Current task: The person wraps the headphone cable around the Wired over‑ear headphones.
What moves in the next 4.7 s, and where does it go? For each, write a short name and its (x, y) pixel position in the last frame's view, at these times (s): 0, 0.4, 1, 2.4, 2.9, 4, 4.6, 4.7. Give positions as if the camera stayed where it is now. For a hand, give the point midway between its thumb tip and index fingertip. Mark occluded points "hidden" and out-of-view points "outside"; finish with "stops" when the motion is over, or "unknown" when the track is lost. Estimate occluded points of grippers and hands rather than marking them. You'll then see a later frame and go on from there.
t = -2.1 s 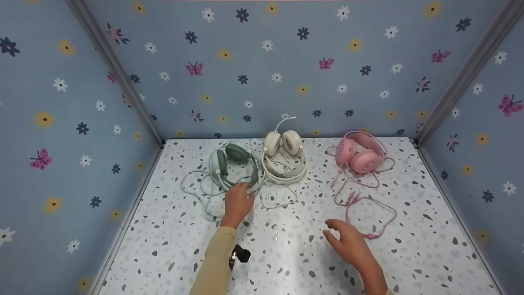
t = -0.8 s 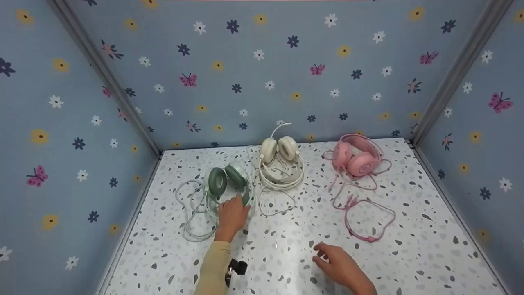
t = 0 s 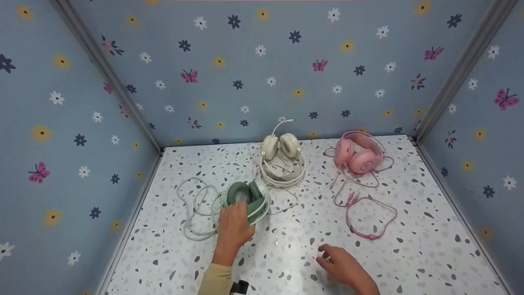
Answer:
green over-ear headphones: (246, 203) (256, 204) (280, 199) (296, 196) (284, 185) (267, 169) (261, 172) (262, 173)
left hand: (242, 210) (241, 208) (255, 203) (249, 199) (238, 192) (236, 191) stops
right hand: (310, 252) (313, 252) (315, 250) (306, 220) (319, 215) (301, 223) (320, 238) (323, 240)

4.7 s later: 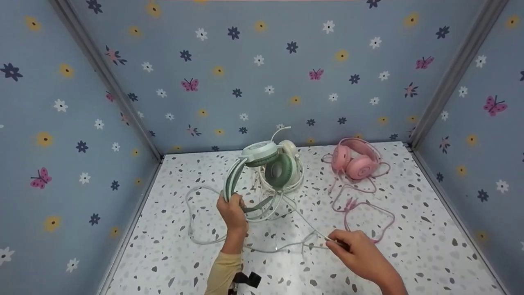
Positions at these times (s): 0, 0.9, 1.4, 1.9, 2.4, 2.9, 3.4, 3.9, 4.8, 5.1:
green over-ear headphones: (261, 177) (267, 191) (281, 223) (286, 234) (292, 239) (279, 201) (273, 193) (268, 188) (223, 176) (235, 185)
left hand: (232, 194) (235, 192) (254, 209) (257, 222) (254, 221) (238, 207) (233, 204) (235, 198) (203, 185) (215, 185)
right hand: (322, 242) (343, 211) (348, 193) (346, 177) (327, 168) (313, 207) (318, 234) (333, 240) (374, 229) (372, 210)

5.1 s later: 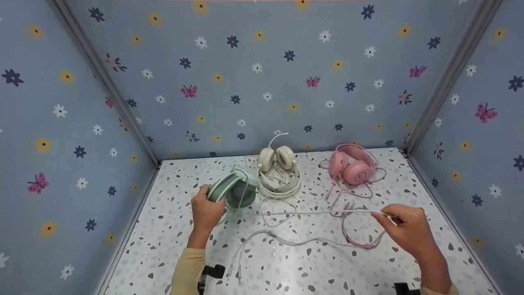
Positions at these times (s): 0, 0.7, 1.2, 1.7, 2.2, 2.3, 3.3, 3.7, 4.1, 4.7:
green over-ear headphones: (233, 190) (261, 235) (281, 240) (275, 197) (266, 182) (263, 182) (244, 188) (250, 195) (268, 206) (286, 233)
left hand: (213, 190) (245, 213) (239, 212) (235, 195) (231, 191) (228, 192) (215, 188) (220, 189) (246, 188) (254, 211)
right hand: (369, 215) (369, 175) (347, 169) (325, 204) (314, 228) (320, 230) (347, 235) (348, 220) (334, 201) (324, 182)

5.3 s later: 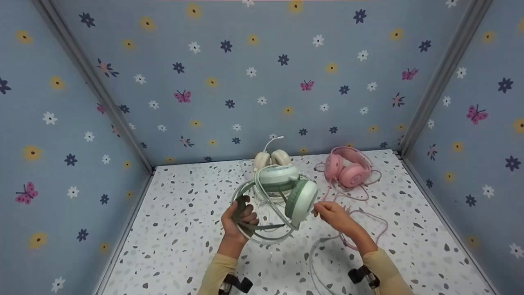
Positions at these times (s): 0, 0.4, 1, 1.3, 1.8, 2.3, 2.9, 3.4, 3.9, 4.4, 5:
green over-ear headphones: (277, 202) (264, 192) (264, 187) (251, 182) (238, 185) (225, 192) (263, 214) (284, 248) (284, 220) (286, 211) (290, 216)
left hand: (236, 199) (228, 197) (227, 197) (216, 197) (204, 201) (195, 205) (238, 197) (253, 222) (244, 211) (250, 216) (257, 227)
right hand: (309, 207) (306, 223) (306, 226) (311, 230) (338, 238) (357, 235) (337, 210) (322, 178) (314, 203) (309, 213) (306, 210)

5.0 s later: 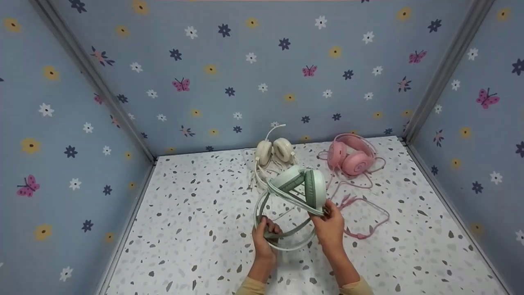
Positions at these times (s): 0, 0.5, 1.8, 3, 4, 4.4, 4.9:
green over-ear headphones: (292, 205) (295, 214) (264, 219) (206, 199) stops
left hand: (259, 216) (265, 212) (240, 214) (187, 195) (197, 203) (244, 258) (245, 259)
right hand: (309, 199) (313, 203) (306, 222) (333, 244) (332, 247) (330, 247) (327, 249)

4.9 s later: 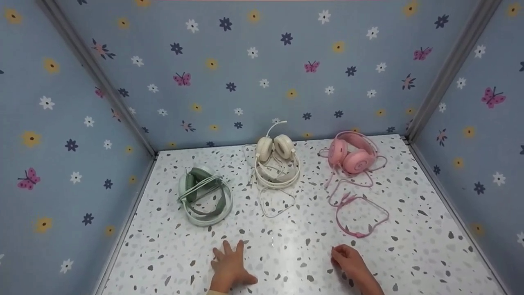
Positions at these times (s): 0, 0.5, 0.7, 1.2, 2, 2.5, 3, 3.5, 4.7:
cream over-ear headphones: (277, 161) (277, 161) (277, 161) (277, 161) (277, 161) (277, 161) (280, 166) (285, 172) (314, 175)
right hand: (326, 247) (324, 254) (322, 254) (322, 253) (310, 244) (274, 180) (276, 186) (277, 185) (328, 171)

